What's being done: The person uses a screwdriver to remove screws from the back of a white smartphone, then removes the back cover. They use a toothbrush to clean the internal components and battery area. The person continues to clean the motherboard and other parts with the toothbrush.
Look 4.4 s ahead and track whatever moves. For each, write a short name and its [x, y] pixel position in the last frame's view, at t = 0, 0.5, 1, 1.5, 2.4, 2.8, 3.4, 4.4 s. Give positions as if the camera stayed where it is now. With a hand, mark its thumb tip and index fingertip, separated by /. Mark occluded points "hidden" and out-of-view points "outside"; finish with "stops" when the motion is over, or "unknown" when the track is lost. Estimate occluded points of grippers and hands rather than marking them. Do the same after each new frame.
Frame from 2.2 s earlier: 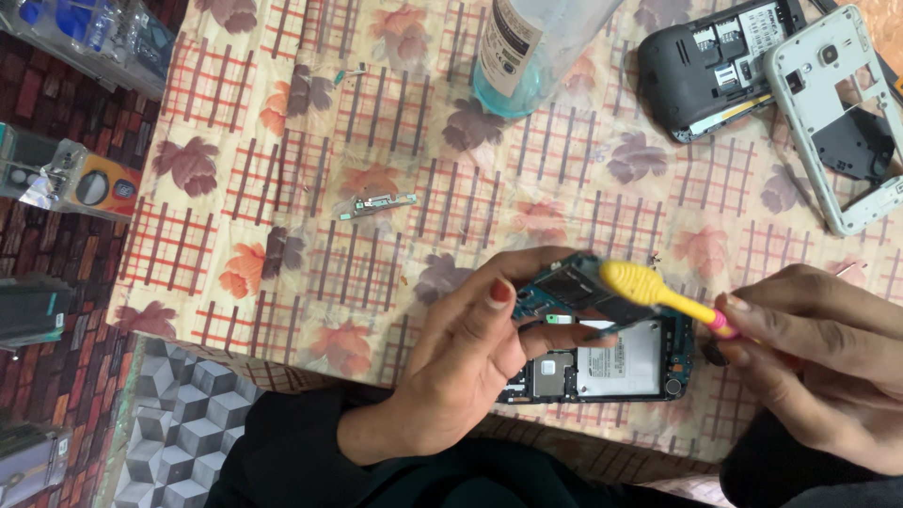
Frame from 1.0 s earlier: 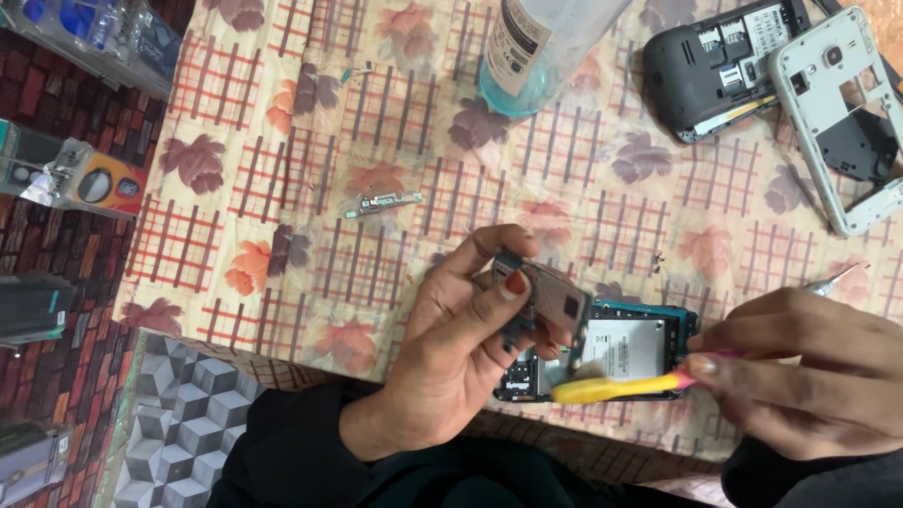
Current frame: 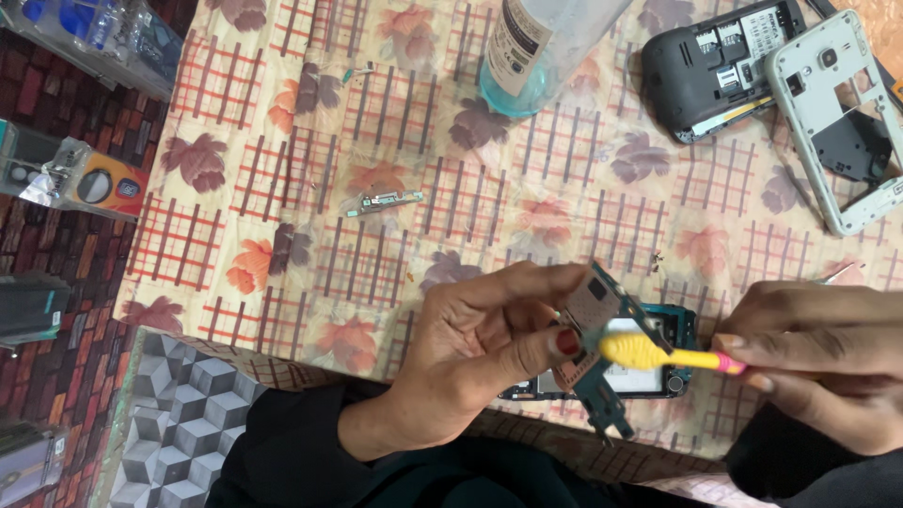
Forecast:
yellow and pink toothbrush: [722, 363] [731, 321] [741, 327] [726, 327] [719, 326] [726, 334] [733, 334] [721, 352]
blue phone motherboard: [595, 346] [597, 342] [592, 339] [590, 333] [576, 314] [581, 318] [565, 306] [561, 303]
left hand: [561, 346]/[586, 276] [559, 339]/[580, 267] [555, 331]/[575, 264] [555, 330]/[569, 262] [549, 323]/[556, 253] [545, 320]/[557, 252] [538, 311]/[546, 244] [534, 304]/[537, 238]
right hand: [751, 373]/[727, 338] [736, 352]/[725, 328] [743, 348]/[745, 329] [754, 330]/[757, 302] [764, 313]/[729, 298] [769, 319]/[749, 298] [758, 322]/[747, 307] [760, 325]/[742, 311]

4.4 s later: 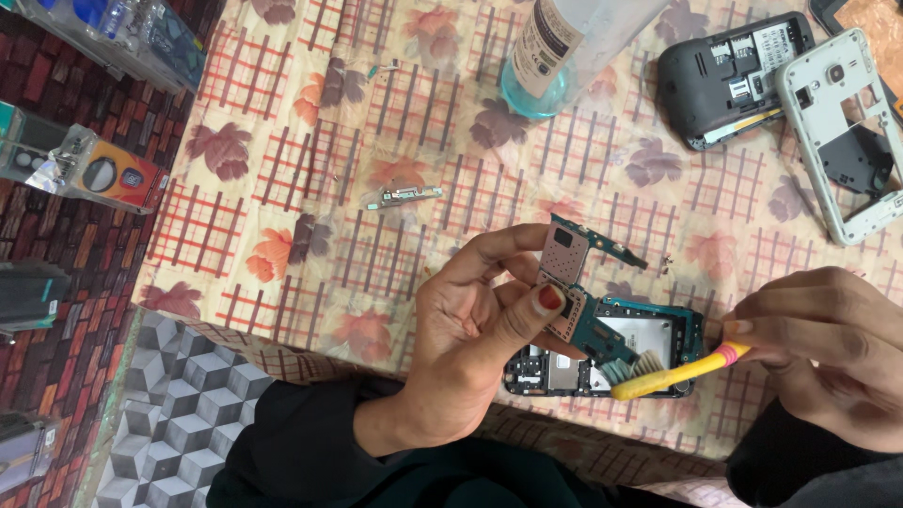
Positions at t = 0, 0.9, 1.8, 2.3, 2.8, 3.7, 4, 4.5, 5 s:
yellow and pink toothbrush: [725, 354] [703, 342] [693, 352] [698, 360] [709, 357] [690, 366] [687, 369] [687, 366] [680, 304]
blue phone motherboard: [576, 301] [579, 294] [594, 300] [586, 296] [589, 304] [584, 318] [581, 311] [561, 304] [482, 260]
left hand: [550, 301]/[553, 237] [548, 301]/[539, 214] [563, 317]/[546, 224] [557, 317]/[530, 244] [569, 328]/[553, 278] [571, 346]/[541, 306] [575, 341]/[574, 296] [563, 345]/[551, 304] [502, 260]/[486, 162]
right hand: [763, 330]/[747, 315] [738, 323]/[755, 318] [737, 328]/[740, 325] [728, 342]/[732, 321] [745, 330]/[748, 321] [712, 354]/[727, 327] [711, 346]/[718, 324] [705, 358]/[716, 326] [724, 329]/[707, 288]

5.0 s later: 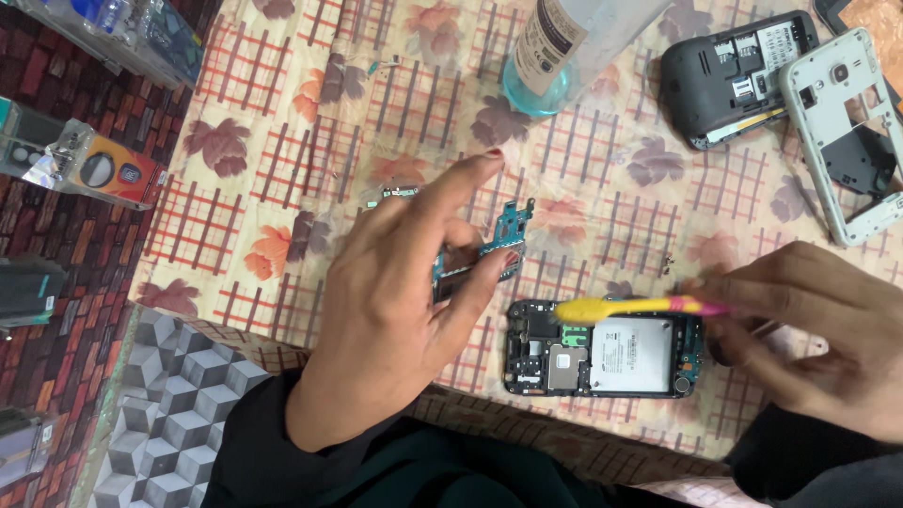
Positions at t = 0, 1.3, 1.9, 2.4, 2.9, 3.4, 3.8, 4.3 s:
yellow and pink toothbrush: [680, 303] [737, 203] [699, 238] stops
opened smartphone body: [602, 350] [602, 350] [605, 347] [612, 349] [626, 355] stops
metal screwdriver: [773, 326] [773, 326] [786, 322] [837, 315] [641, 423] [640, 433] [643, 418] [654, 421]
left hand: [502, 258]/[487, 159] [482, 350]/[495, 316] [514, 413]/[512, 318] [533, 416]/[529, 308] [545, 416]/[555, 310] [547, 417]/[555, 313] [544, 416]/[553, 321] [545, 419]/[553, 322]
right hand: [724, 328]/[707, 287] [761, 263]/[764, 206] [757, 389]/[730, 336] [810, 315]/[812, 291] [642, 410]/[645, 382] [630, 450]/[622, 393] [650, 438]/[672, 437] [670, 422]/[686, 444]

